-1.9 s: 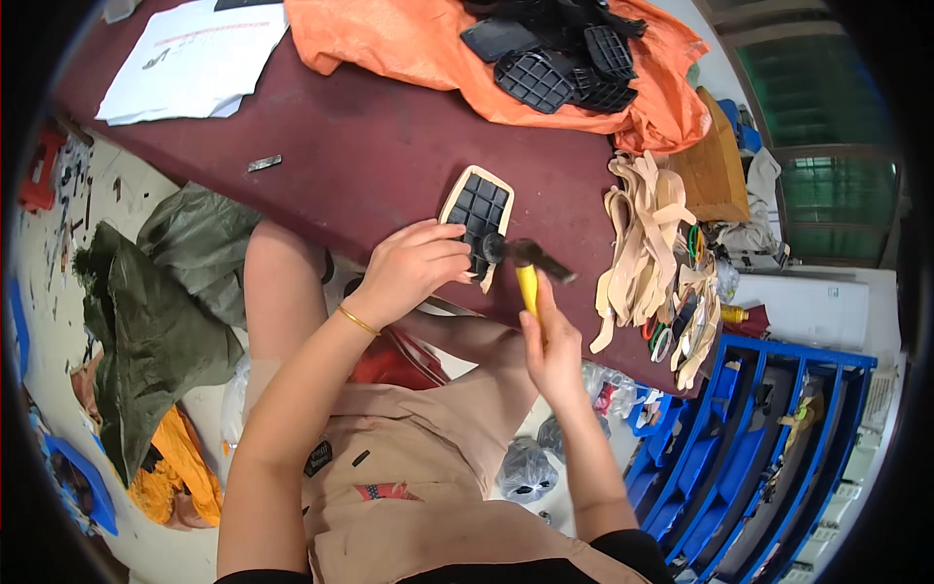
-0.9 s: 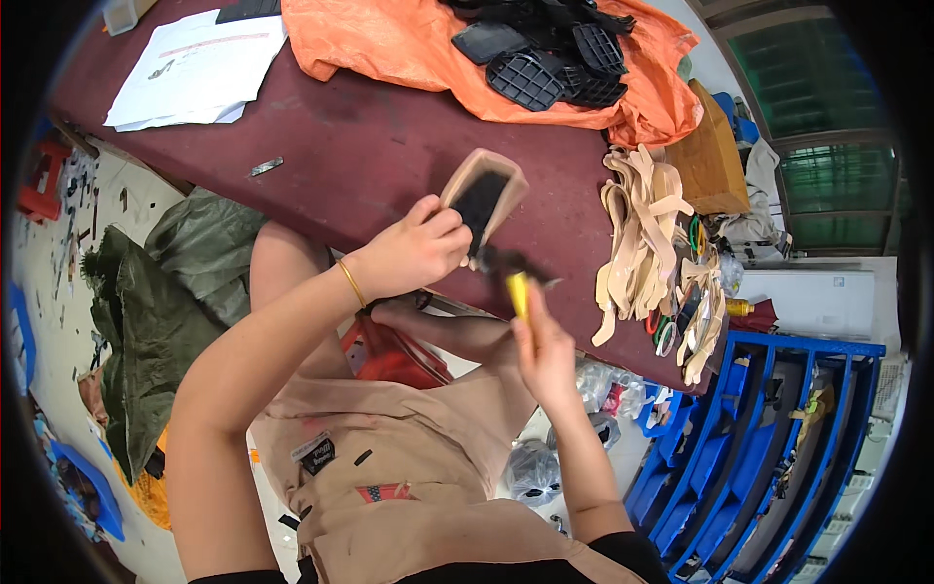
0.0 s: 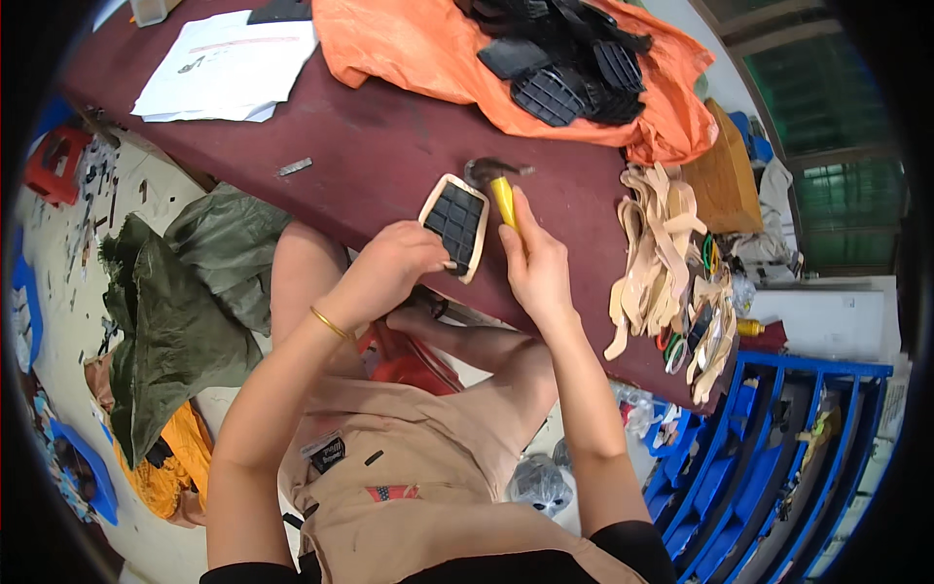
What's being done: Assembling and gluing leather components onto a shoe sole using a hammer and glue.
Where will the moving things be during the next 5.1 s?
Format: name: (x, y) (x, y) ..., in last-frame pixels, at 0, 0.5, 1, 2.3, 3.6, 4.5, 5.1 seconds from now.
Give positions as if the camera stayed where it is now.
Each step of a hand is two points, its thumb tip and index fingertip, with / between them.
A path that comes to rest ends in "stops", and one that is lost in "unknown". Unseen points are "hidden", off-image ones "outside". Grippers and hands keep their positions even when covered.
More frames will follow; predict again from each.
yellow-handled hammer: (502, 197) (525, 183) (530, 203) stops
black gridded sole with beige trim: (454, 223) (362, 117) (320, 114) stops
black plastic sole piece: (549, 96) (549, 96) (549, 96) (549, 96) (563, 99) (501, 291) (491, 306)
beige leather strip: hidden hidden hidden (447, 226) (673, 356) (424, 405) (486, 376)
left hand: (431, 268)/(440, 264) (330, 171)/(352, 156) (367, 205)/(382, 167) (470, 263)/(447, 205) (583, 92)/(577, 74) (473, 297)/(468, 271) (476, 324)/(477, 297)
right hand: (508, 229)/(520, 189) (538, 207)/(551, 178) (697, 241)/(712, 232) (516, 325)/(510, 307) (675, 350)/(660, 327) (427, 413)/(426, 394) (504, 373)/(524, 370)

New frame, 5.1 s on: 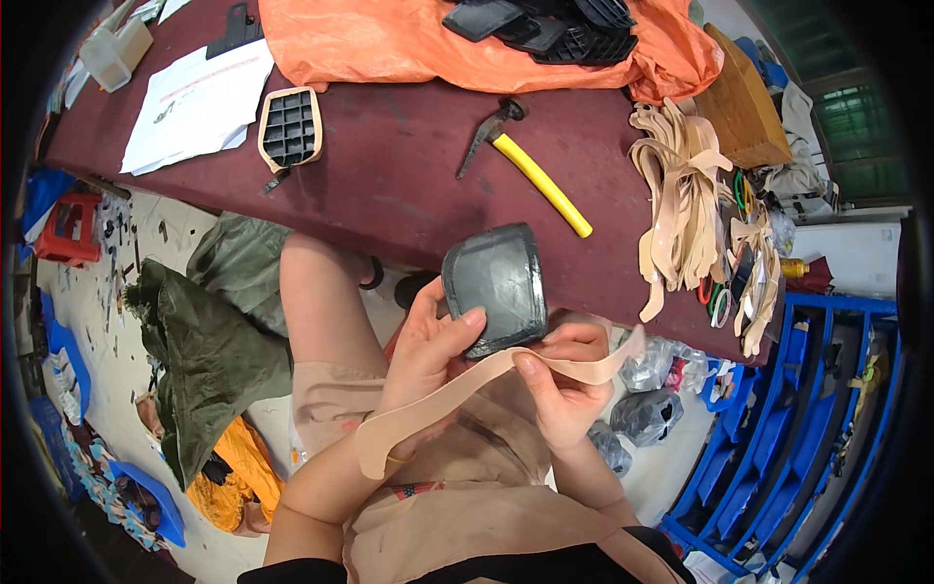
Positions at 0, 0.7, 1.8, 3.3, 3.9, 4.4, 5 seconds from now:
black plastic sole piece: (495, 288) (502, 306) (503, 358) (514, 323) (508, 343) (494, 344) (486, 347)
beige leather strip: (496, 365) (516, 374) (541, 412) (478, 355) (464, 372) (465, 360) (488, 408)
left hand: (475, 311)/(477, 281) (478, 336)/(478, 282) (471, 410)/(479, 323) (467, 292)/(468, 268) (473, 313)/(480, 291) (454, 305)/(487, 322) (448, 265)/(482, 288)
right hand: (516, 360)/(537, 355) (548, 349)/(564, 336) (574, 314)/(574, 299) (527, 324)/(521, 280) (509, 362)/(528, 292) (532, 325)/(514, 262) (502, 293)/(471, 285)

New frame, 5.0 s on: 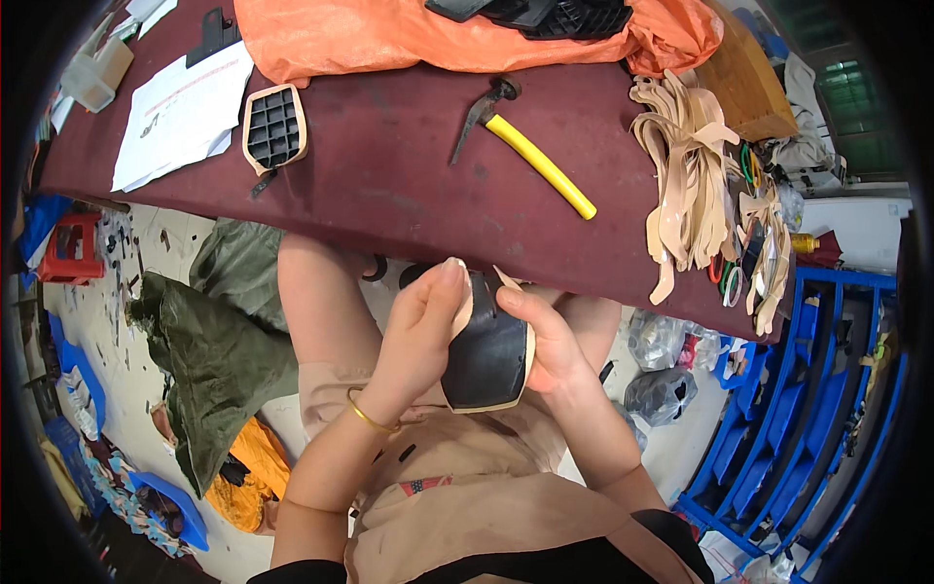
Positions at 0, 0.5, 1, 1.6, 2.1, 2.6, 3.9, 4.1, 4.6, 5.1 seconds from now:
black plastic sole piece: (486, 347) (511, 333) (516, 308) (523, 307) (422, 316) (438, 313) (476, 273) (489, 247) (502, 238) (507, 250)
beige leather strip: (493, 407) (497, 402) (461, 332) (473, 337) (399, 245) (422, 254) (471, 203) (483, 182) (506, 177) (513, 186)
left hand: (444, 260)/(482, 281) (479, 348)/(481, 265) (408, 267)/(459, 248) (525, 344)/(498, 277) (309, 263)/(441, 240) (326, 273)/(448, 240) (425, 247)/(435, 221) (452, 207)/(463, 182) (491, 191)/(503, 177) (504, 195)/(511, 182)
right hand: (503, 286)/(470, 279) (552, 267)/(514, 265) (602, 290)/(562, 252) (598, 290)/(560, 263) (509, 327)/(507, 323) (483, 347)/(475, 362) (521, 291)/(490, 293) (515, 249)/(498, 259) (540, 193)/(531, 197) (525, 187)/(527, 204)

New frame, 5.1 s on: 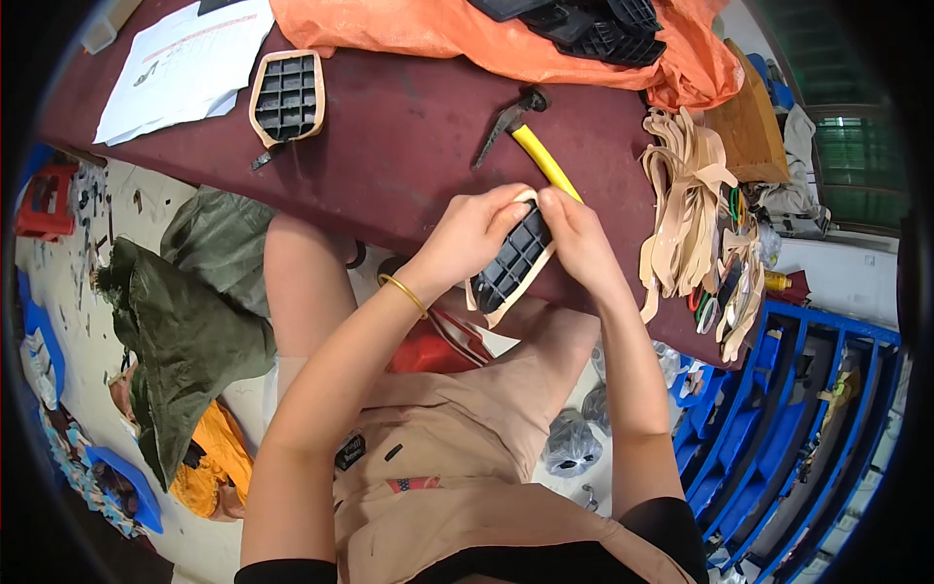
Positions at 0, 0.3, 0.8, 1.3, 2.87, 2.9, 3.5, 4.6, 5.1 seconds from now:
yellow-handled hammer: (537, 153) (534, 146) (584, 136) (604, 192) (546, 272) (545, 272) (577, 236) (600, 217) (599, 205)
black gridded sole with beige trim: (287, 98) (287, 98) (287, 98) (287, 98) (287, 98) (287, 98) (287, 98) (351, 82) (264, 90)
black plastic sole piece: (514, 258) (517, 243) (499, 235) (506, 228) (508, 172) (502, 177) (454, 147) (364, 85) (259, 79)
beige leather strip: (528, 196) (530, 189) (506, 185) (514, 180) (523, 127) (519, 132) (430, 113) (383, 45) (266, 41)
left hand: (521, 204)/(527, 191) (513, 185)/(509, 173) (481, 282)/(485, 269) (489, 274)/(489, 265) (459, 226)/(478, 204) (457, 228)/(477, 206) (455, 188)/(458, 171) (266, 57)/(312, 48) (245, 137)/(246, 117)
right hand: (540, 199)/(537, 214) (545, 173)/(552, 152) (574, 175)/(582, 140) (601, 221)/(610, 187) (562, 284)/(567, 253) (551, 290)/(555, 259) (577, 249)/(585, 216) (505, 201)/(517, 164) (596, 240)/(607, 215)

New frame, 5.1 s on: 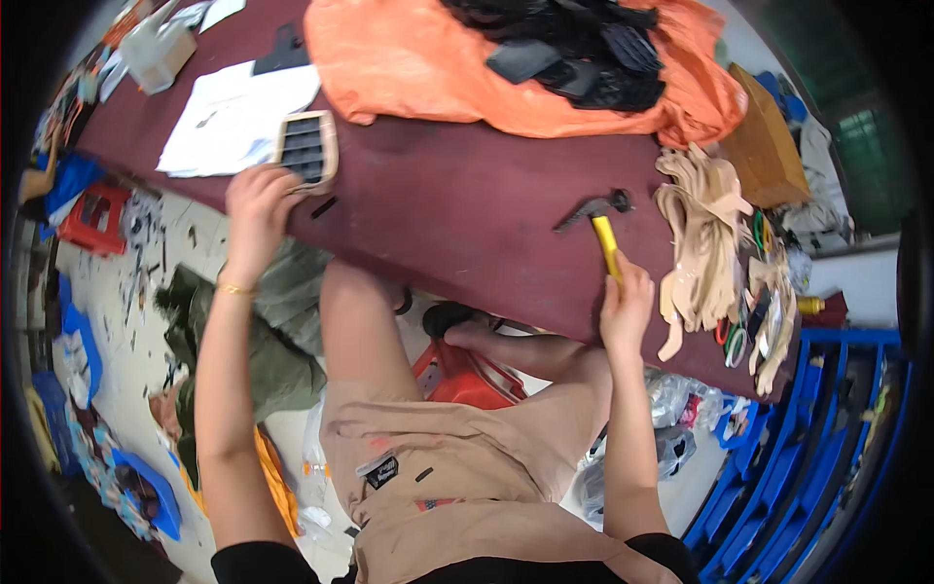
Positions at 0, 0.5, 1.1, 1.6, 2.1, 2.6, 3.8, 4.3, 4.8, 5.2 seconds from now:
black gridded sole with beige trim: (308, 158) (280, 165) stops
black plastic sole piece: (304, 149) (278, 154) stops
beige leather strip: (306, 115) (288, 121) stops
black plastic sole piece: (521, 60) (521, 60) (521, 60) (521, 60) (505, 55) (491, 284) (493, 312) (504, 329) (500, 349) (490, 370)
beige leather strip: hidden hidden (514, 261) (512, 206) (735, 327) (704, 347) (488, 382) (503, 395) (513, 408) (510, 427)
left hand: (294, 196)/(294, 179) (343, 260)/(348, 225) (540, 257)/(563, 254) (465, 172)/(514, 163) (507, 62)/(477, 51) (469, 274)/(471, 256) (470, 333)/(475, 309) (483, 346)/(495, 316) (479, 375)/(495, 327) (468, 396)/(481, 333)
right hand: (610, 279)/(619, 254) (714, 236)/(718, 231) (559, 274)/(557, 287) (549, 321)/(500, 311) (741, 322)/(740, 302) (753, 335)/(730, 322) (501, 377)/(529, 369) (539, 371)/(552, 357) (552, 354)/(556, 341) (567, 337)/(567, 325)

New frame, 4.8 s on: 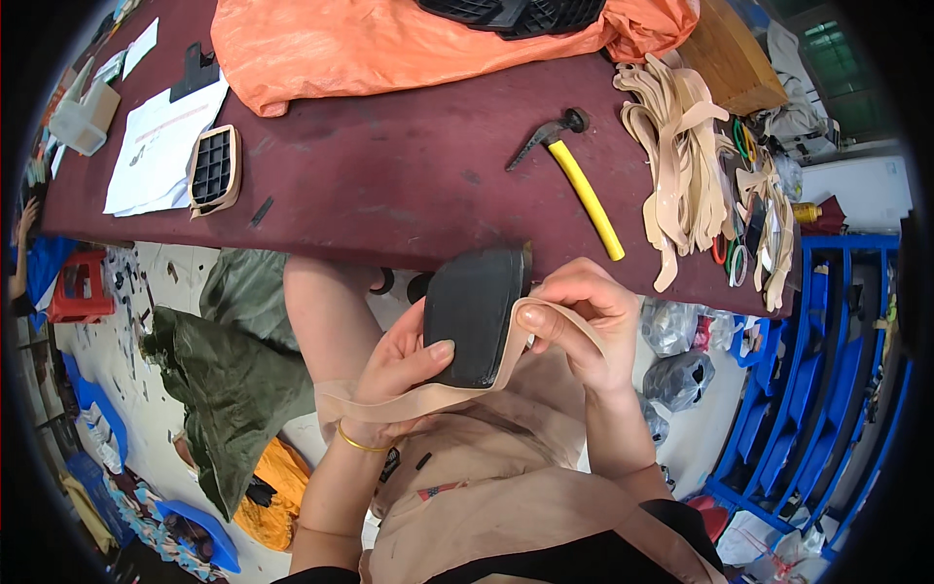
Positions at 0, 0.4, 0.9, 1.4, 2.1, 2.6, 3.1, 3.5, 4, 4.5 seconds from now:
black plastic sole piece: (473, 315) (472, 336) (517, 311) (526, 256) (484, 302) (459, 330) (468, 336) (472, 353) (454, 341) (454, 331)
beige leather strip: (496, 380) (497, 401) (512, 394) (489, 336) (440, 348) (437, 379) (458, 398) (456, 385) (440, 367) (446, 358)
left hand: (452, 349)/(464, 290) (447, 373)/(454, 299) (475, 389)/(446, 279) (481, 416)/(465, 374) (381, 273)/(403, 216) (426, 275)/(440, 226) (471, 367)/(417, 261) (442, 339)/(428, 329) (437, 305)/(442, 319) (431, 283)/(429, 306)
right hand: (528, 313)/(530, 297) (542, 291)/(540, 277) (556, 280)/(528, 242) (547, 245)/(561, 196) (503, 288)/(506, 232) (477, 331)/(482, 243) (494, 367)/(502, 256) (507, 392)/(501, 280) (528, 342)/(486, 246) (470, 256)/(475, 235)

